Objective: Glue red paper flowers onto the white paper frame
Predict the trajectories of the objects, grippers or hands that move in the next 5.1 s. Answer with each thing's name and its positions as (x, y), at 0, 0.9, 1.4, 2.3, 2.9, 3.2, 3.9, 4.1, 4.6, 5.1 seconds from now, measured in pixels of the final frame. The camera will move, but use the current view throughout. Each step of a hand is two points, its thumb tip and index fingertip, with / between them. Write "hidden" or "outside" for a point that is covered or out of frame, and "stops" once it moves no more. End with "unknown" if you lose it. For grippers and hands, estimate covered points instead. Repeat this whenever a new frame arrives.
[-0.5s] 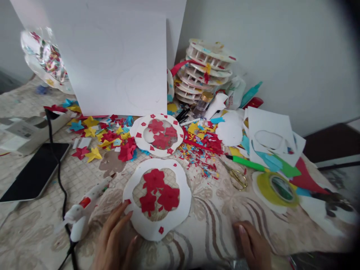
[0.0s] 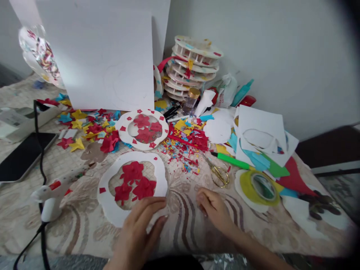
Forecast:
left hand: (161, 218)/(165, 208) (197, 215)/(194, 220) (199, 218)/(192, 221) (200, 220)/(193, 222) (199, 219)/(192, 223) (198, 219)/(192, 223) (194, 216)/(199, 215) (196, 217)/(198, 217) (197, 218)/(197, 219) (196, 218)/(196, 220)
right hand: (199, 194)/(201, 209) (197, 166)/(192, 164) (204, 159)/(200, 159) (199, 165)/(195, 162) (199, 160)/(195, 159) (192, 153)/(185, 151) (196, 149)/(192, 150) (191, 152)/(187, 153) (183, 150)/(181, 151) (183, 150)/(182, 152)

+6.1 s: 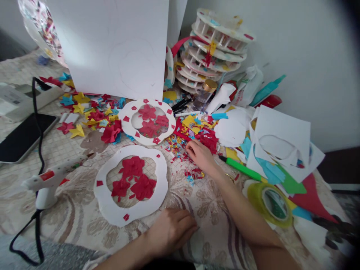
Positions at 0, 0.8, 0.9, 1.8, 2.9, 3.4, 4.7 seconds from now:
small red paper flower: hidden (185, 174) (182, 181) (178, 189) (159, 204) (152, 200) (166, 192)
left hand: (195, 228)/(196, 229) (184, 213)/(187, 215) (178, 202)/(180, 202) (175, 194)/(176, 191) (159, 205)/(159, 209) (150, 201)/(152, 207) (42, 220)/(35, 215)
right hand: (188, 149)/(187, 151) (187, 173)/(189, 174) (186, 178)/(187, 179) (182, 187)/(179, 190) (166, 208)/(157, 209) (164, 206)/(151, 203) (172, 195)/(164, 193)

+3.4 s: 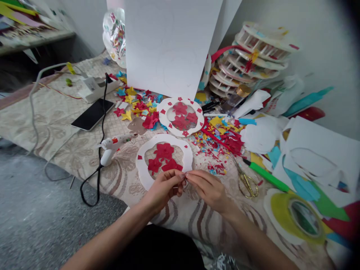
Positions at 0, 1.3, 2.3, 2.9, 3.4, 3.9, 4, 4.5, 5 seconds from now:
white hot glue gun: (114, 144) (114, 144) (117, 143) (136, 136) (138, 136) (141, 137) (139, 136) (121, 134) (116, 133)
small red paper flower: (185, 175) (193, 174) (193, 176) (183, 170) (183, 169) (178, 162) (175, 157) hidden hidden
left hand: (185, 175)/(184, 181) (113, 167)/(108, 163) (118, 155)/(112, 156) (134, 145)/(128, 148) (137, 145)/(134, 142) (136, 146)/(135, 143) (135, 146)/(132, 145) (120, 145)/(111, 149) (113, 144)/(107, 148)
right hand: (193, 183)/(185, 177) (199, 178)/(192, 175) (197, 179)/(192, 177) (188, 174)/(183, 172) (188, 173)/(183, 171) (184, 167)/(178, 165) (180, 161)/(173, 159) (157, 136)/(155, 138) (156, 141)/(154, 144)

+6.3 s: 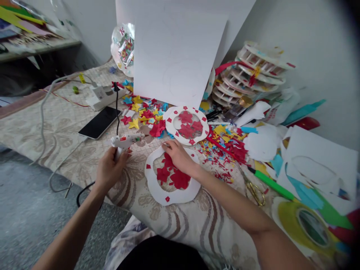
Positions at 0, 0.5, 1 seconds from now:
right hand: (171, 150)/(161, 145) (198, 180)/(196, 179) (241, 172)/(243, 179)

